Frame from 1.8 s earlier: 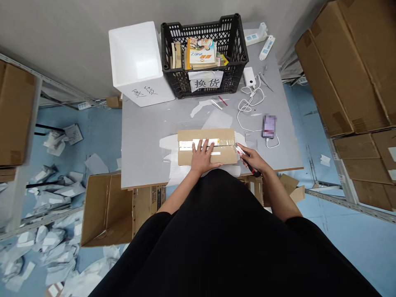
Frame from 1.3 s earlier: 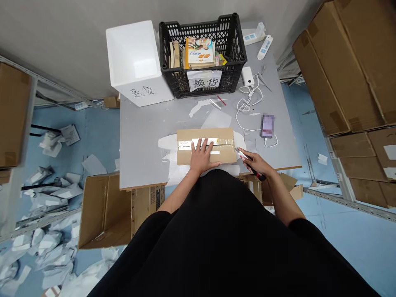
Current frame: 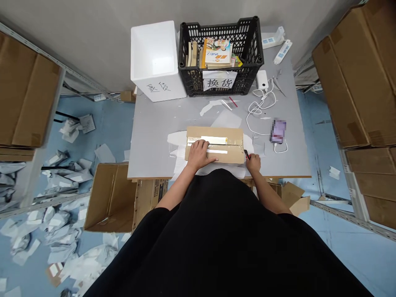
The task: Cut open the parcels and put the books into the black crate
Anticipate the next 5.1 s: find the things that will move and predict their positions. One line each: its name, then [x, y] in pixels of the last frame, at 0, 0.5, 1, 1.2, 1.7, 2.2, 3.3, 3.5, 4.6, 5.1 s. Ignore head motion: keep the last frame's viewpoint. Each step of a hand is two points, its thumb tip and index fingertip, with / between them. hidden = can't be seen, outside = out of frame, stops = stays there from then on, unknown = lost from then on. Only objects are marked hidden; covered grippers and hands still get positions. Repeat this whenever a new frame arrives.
red and black utility knife: [247, 156] hidden hidden hidden [250, 164] stops
left hand: [216, 158]/[210, 145] [218, 160]/[210, 146] [198, 161]/[197, 147] [198, 158]/[194, 147] [191, 164]/[195, 161] [198, 177]/[196, 164] [191, 141]/[189, 124] [189, 138]/[191, 124] [193, 121]/[188, 119] [210, 147]/[211, 146]
right hand: [248, 158]/[249, 155] [226, 159]/[229, 144] [228, 160]/[232, 147] [228, 159]/[233, 147] [238, 166]/[234, 167] [230, 177]/[229, 172] [236, 142]/[239, 127] [242, 138]/[238, 127] [237, 121]/[238, 128] [219, 148]/[218, 148]

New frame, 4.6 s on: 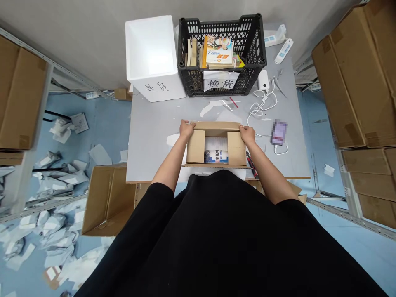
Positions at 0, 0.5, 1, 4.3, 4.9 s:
long cardboard parcel box: [216, 145] [216, 150] [215, 149] [212, 132] [212, 132]
blue, white and yellow book: [217, 151] [217, 151] [217, 151] [211, 136] [220, 100]
left hand: [194, 124]/[189, 122] [213, 152]/[213, 150] [185, 146]/[188, 146] unknown
right hand: [239, 124]/[241, 131] [222, 153]/[221, 153] [247, 150]/[245, 149] [216, 134]/[213, 132] [227, 100]/[227, 92]

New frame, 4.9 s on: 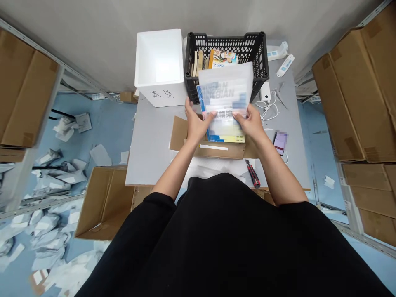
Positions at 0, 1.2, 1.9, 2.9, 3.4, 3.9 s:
long cardboard parcel box: [213, 144] [213, 144] [214, 133] [309, 217] [324, 272] [280, 241]
blue, white and yellow book: [224, 111] [214, 180] [215, 169] stops
left hand: [215, 110]/[198, 95] [211, 179]/[209, 178] [180, 149]/[183, 146] [256, 168]/[263, 171] [268, 213]/[272, 210] [241, 191]/[243, 187]
right hand: [231, 112]/[231, 104] [220, 181]/[220, 178] [242, 152]/[240, 150] [296, 236]/[295, 228] [314, 292]/[312, 282] [308, 246]/[303, 239]

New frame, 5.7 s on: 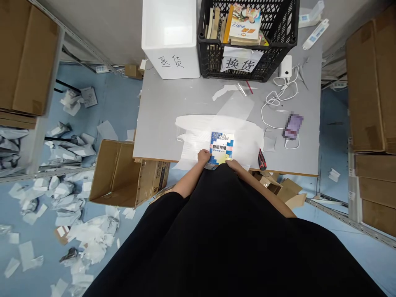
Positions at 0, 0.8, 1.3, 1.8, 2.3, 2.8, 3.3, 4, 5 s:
blue, white and yellow book: [222, 148] [221, 147] [220, 145] [221, 152] [221, 151] [227, 147] [222, 151] [223, 150] [244, 50]
left hand: [210, 155]/[209, 154] [212, 153]/[212, 152] [222, 154]/[221, 150] [213, 157]/[212, 157] [211, 156]/[212, 156] [223, 151]/[223, 153] [213, 152]/[214, 150] [214, 158]/[213, 151] [231, 55]/[228, 45]
right hand: [226, 161]/[227, 163] [226, 155]/[227, 152] [224, 145]/[223, 142] [231, 156]/[231, 153] [230, 158]/[231, 152] [225, 147]/[227, 144] [231, 153]/[231, 150] [233, 159]/[233, 153] [256, 57]/[259, 51]

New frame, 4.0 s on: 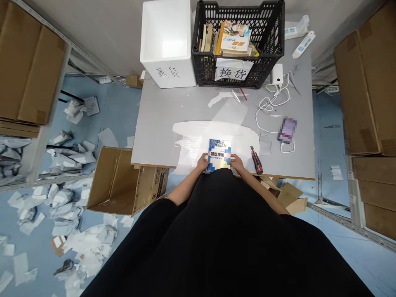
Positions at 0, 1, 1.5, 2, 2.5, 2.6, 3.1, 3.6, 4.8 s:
blue, white and yellow book: [219, 155] [234, 64] [234, 42] [235, 36] stops
left hand: [211, 163]/[209, 156] [222, 66]/[220, 57] unknown
right hand: [229, 164]/[229, 157] [246, 67]/[248, 62] [246, 37]/[246, 36] unknown

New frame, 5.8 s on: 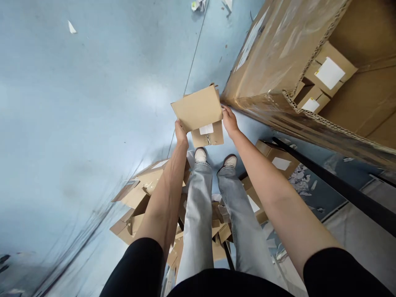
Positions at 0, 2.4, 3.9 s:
small sealed cardboard parcel: [197, 108] outside hidden
right hand: [224, 107]/[219, 106] outside outside/[352, 278]

